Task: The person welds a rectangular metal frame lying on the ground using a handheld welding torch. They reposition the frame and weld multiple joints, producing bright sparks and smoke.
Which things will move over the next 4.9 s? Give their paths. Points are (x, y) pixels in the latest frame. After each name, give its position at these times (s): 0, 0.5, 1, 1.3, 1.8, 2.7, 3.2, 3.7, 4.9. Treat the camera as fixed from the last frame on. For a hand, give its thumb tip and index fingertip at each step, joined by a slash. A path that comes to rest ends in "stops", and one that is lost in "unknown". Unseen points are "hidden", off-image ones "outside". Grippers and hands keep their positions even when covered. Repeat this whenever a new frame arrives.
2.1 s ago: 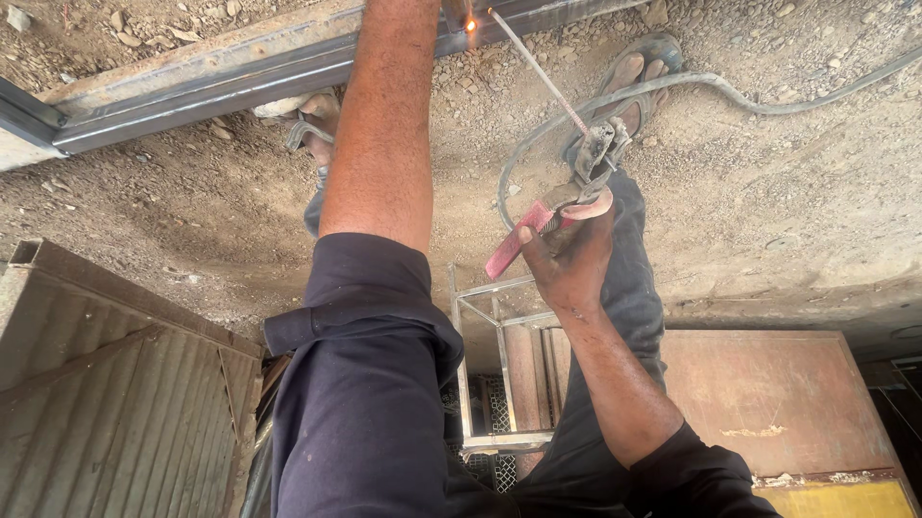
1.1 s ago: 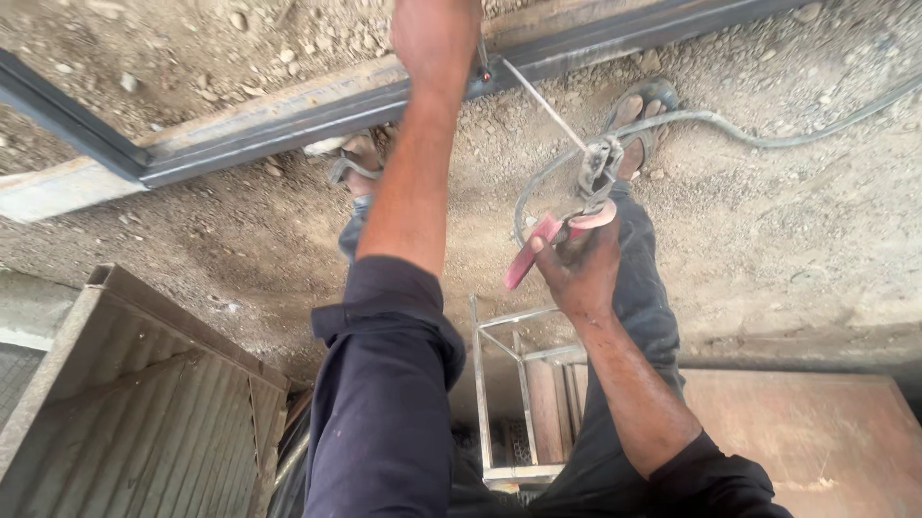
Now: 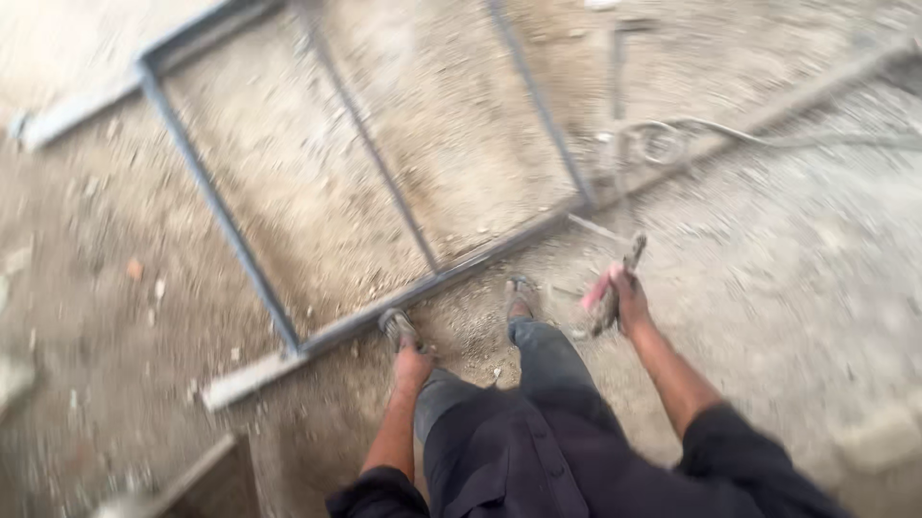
welding electrode holder with red lever and cable: (617, 288) (721, 308) (746, 325) (756, 277) (779, 266) (803, 214) (807, 183) (823, 152) (777, 154)
left hand: (436, 342)/(421, 339) (453, 321)/(436, 321) (472, 276)/(450, 276) (510, 252)/(491, 258) (549, 229)/(525, 229) (569, 200)/(551, 204) (590, 182)/(571, 188) (602, 192)/(580, 194) (579, 304)/(559, 304)
right hand: (611, 268)/(602, 279) (699, 282)/(710, 291) (720, 308)/(743, 325) (733, 261)/(761, 275) (753, 257)/(779, 271) (778, 200)/(805, 215) (782, 175)/(813, 184) (794, 147)/(816, 147) (758, 166)/(761, 160)

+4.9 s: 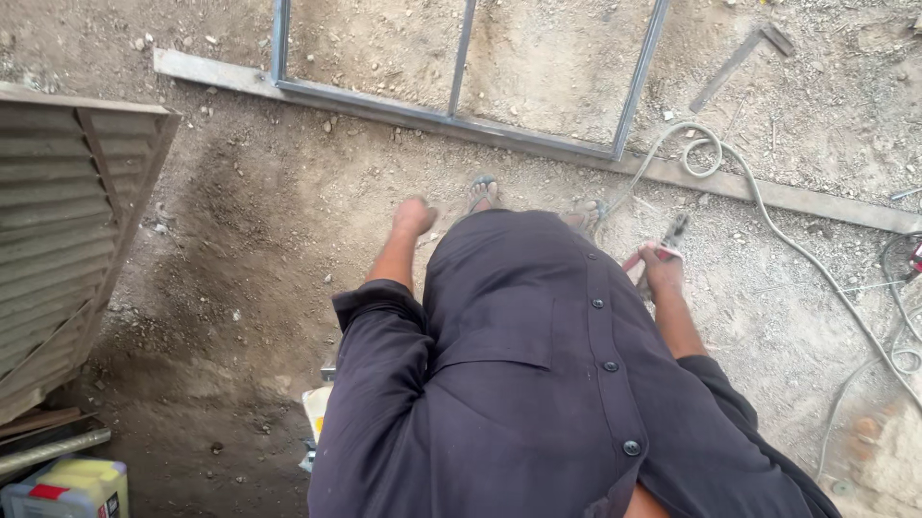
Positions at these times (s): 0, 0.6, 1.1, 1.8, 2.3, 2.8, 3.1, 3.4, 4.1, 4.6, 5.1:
welding electrode holder with red lever and cable: (660, 256) (610, 234) (577, 174) (451, 219) (414, 204) (360, 199) (354, 196) stops
left hand: (435, 213)/(425, 202) (412, 261)/(397, 260) (388, 264)/(375, 270) (333, 208)/(330, 198) (354, 263)/(357, 250) (409, 318)/(412, 314) (404, 320)/(410, 313) (407, 311)/(409, 308) stops
right hand: (641, 249)/(649, 252) (605, 207)/(611, 209) (576, 154)/(578, 158) (447, 216)/(465, 214) (403, 201)/(426, 198) (348, 193)/(369, 191) (339, 191)/(365, 189) stops

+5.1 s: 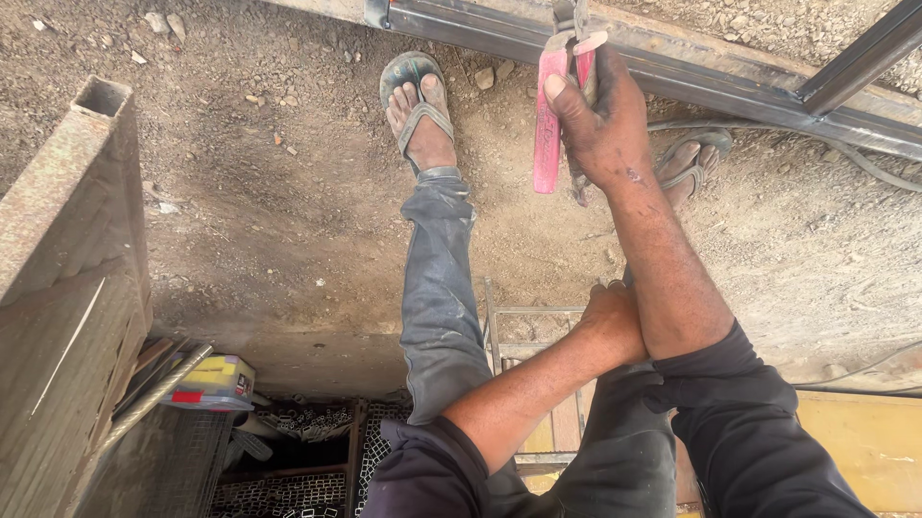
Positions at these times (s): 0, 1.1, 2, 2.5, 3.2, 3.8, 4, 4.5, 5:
welding electrode holder with red lever and cable: (571, 82) (576, 88) (634, 120) outside (897, 202) (902, 199) outside (870, 259) (791, 362)
left hand: (683, 345)/(656, 309) (673, 346)/(654, 317) (635, 340)/(627, 320) (627, 327)/(611, 295) (637, 331)/(622, 296) (635, 328)/(618, 291) (633, 326)/(616, 294) (617, 322)/(597, 294) (551, 284)/(541, 263)
right hand: (547, 85)/(581, 38) (556, 90)/(584, 41) (614, 138)/(652, 91) (858, 253)/outside (844, 224)/outside (847, 213)/outside (872, 230)/outside (823, 267)/(912, 253) (793, 357)/(812, 353)

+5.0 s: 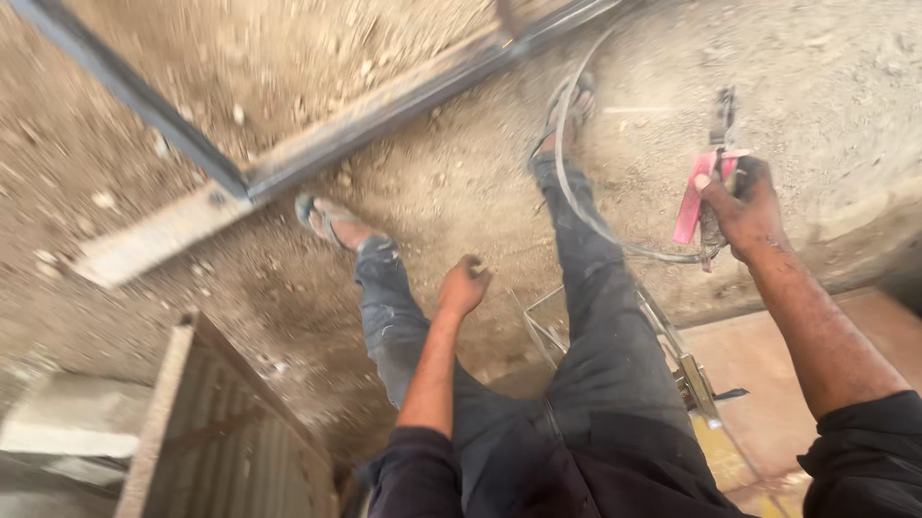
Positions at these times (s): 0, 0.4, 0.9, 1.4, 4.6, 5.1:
welding electrode holder with red lever and cable: (715, 184) outside (920, 8) outside hidden hidden
left hand: (490, 271)/(477, 260) (502, 265)/(491, 260) (588, 204)/(574, 200) (610, 214)/(607, 220) (647, 203)/(659, 217) (645, 201)/(656, 214)
right hand: (702, 181)/(734, 159) (873, 112)/(892, 102) (863, 49)/(875, 47) outside unknown

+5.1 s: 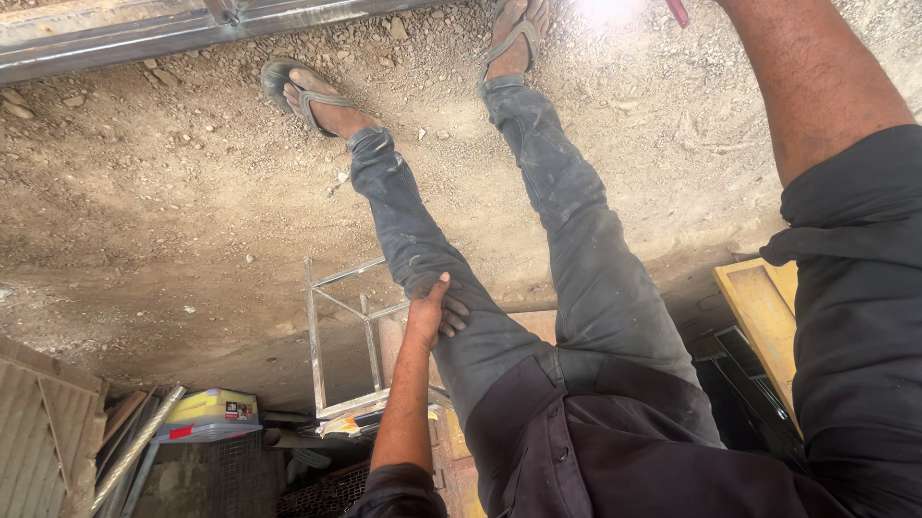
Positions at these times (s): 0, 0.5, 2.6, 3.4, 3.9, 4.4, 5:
left hand: (445, 275)/(457, 288) (434, 270)/(445, 282) outside unknown

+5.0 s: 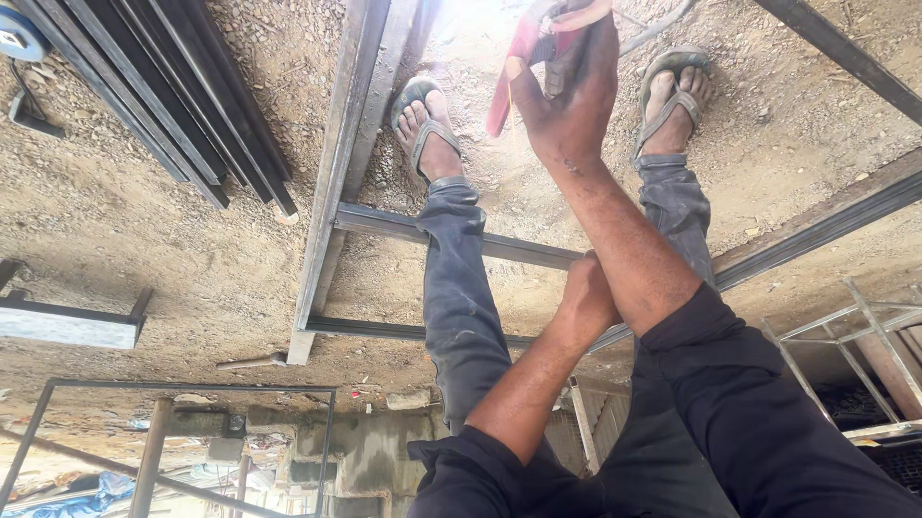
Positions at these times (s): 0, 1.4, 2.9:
welding electrode holder with red lever and cable: (547, 43) (501, 63) (500, 73)
right hand: (512, 67)/(576, 8) (560, 19)/(491, 33) (560, 35)/(491, 35)

